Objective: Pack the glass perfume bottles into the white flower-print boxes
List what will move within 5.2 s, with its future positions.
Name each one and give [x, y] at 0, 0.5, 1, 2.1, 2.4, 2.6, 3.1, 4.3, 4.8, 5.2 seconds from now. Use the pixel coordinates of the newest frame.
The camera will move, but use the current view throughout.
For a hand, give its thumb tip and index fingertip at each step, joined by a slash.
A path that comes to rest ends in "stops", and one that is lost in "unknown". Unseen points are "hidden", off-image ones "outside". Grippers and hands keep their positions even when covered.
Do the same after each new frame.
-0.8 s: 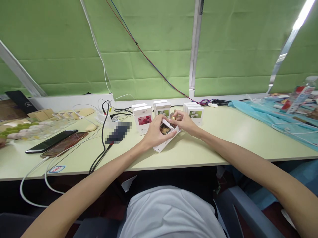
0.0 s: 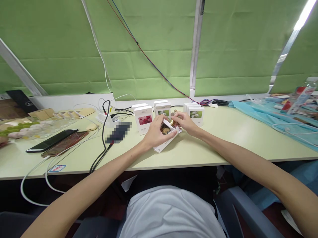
right hand: [169, 117]/[175, 120] [168, 118]/[176, 122] [168, 118]/[175, 122] [167, 118]/[175, 122] [168, 120]/[174, 123] [167, 121]/[174, 124] [167, 121]/[174, 125] [167, 124]/[173, 127] stops

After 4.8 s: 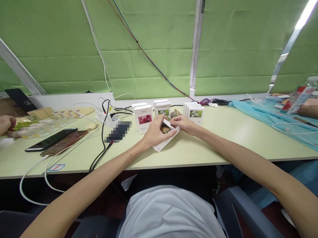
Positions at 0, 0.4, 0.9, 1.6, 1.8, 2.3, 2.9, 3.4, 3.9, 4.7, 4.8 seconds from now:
left hand: [176, 130]/[169, 123] [176, 130]/[169, 123] [175, 130]/[168, 122] [175, 129]/[169, 122] [174, 130]/[168, 122] [175, 130]/[169, 123] [175, 130]/[169, 123] [175, 130]/[169, 122] [175, 130]/[169, 123] [172, 126]/[165, 120] [171, 124]/[164, 120]
right hand: [167, 123]/[172, 127] [166, 123]/[171, 127] [166, 123]/[172, 127] [165, 123]/[171, 127] [165, 123]/[171, 127] [165, 123]/[171, 128] [165, 124]/[172, 128] [166, 124]/[171, 128] [167, 125]/[172, 129] [164, 119]/[166, 120] [163, 119]/[166, 118]

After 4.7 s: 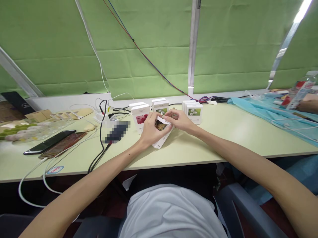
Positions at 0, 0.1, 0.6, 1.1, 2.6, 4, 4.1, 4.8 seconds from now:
left hand: [170, 125]/[163, 120] [169, 124]/[162, 119] [166, 121]/[158, 117] stops
right hand: [162, 118]/[165, 119] [161, 118]/[164, 117] [161, 117]/[160, 112] [160, 122]/[159, 113] [162, 122]/[158, 116] [164, 112]/[156, 115] [164, 113]/[155, 115] [165, 112]/[160, 116]

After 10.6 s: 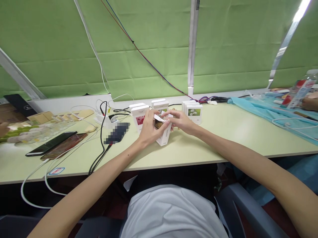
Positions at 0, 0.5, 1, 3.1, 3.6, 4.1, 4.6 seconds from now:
left hand: [168, 121]/[161, 116] [164, 118]/[160, 114] [162, 117]/[158, 111] unknown

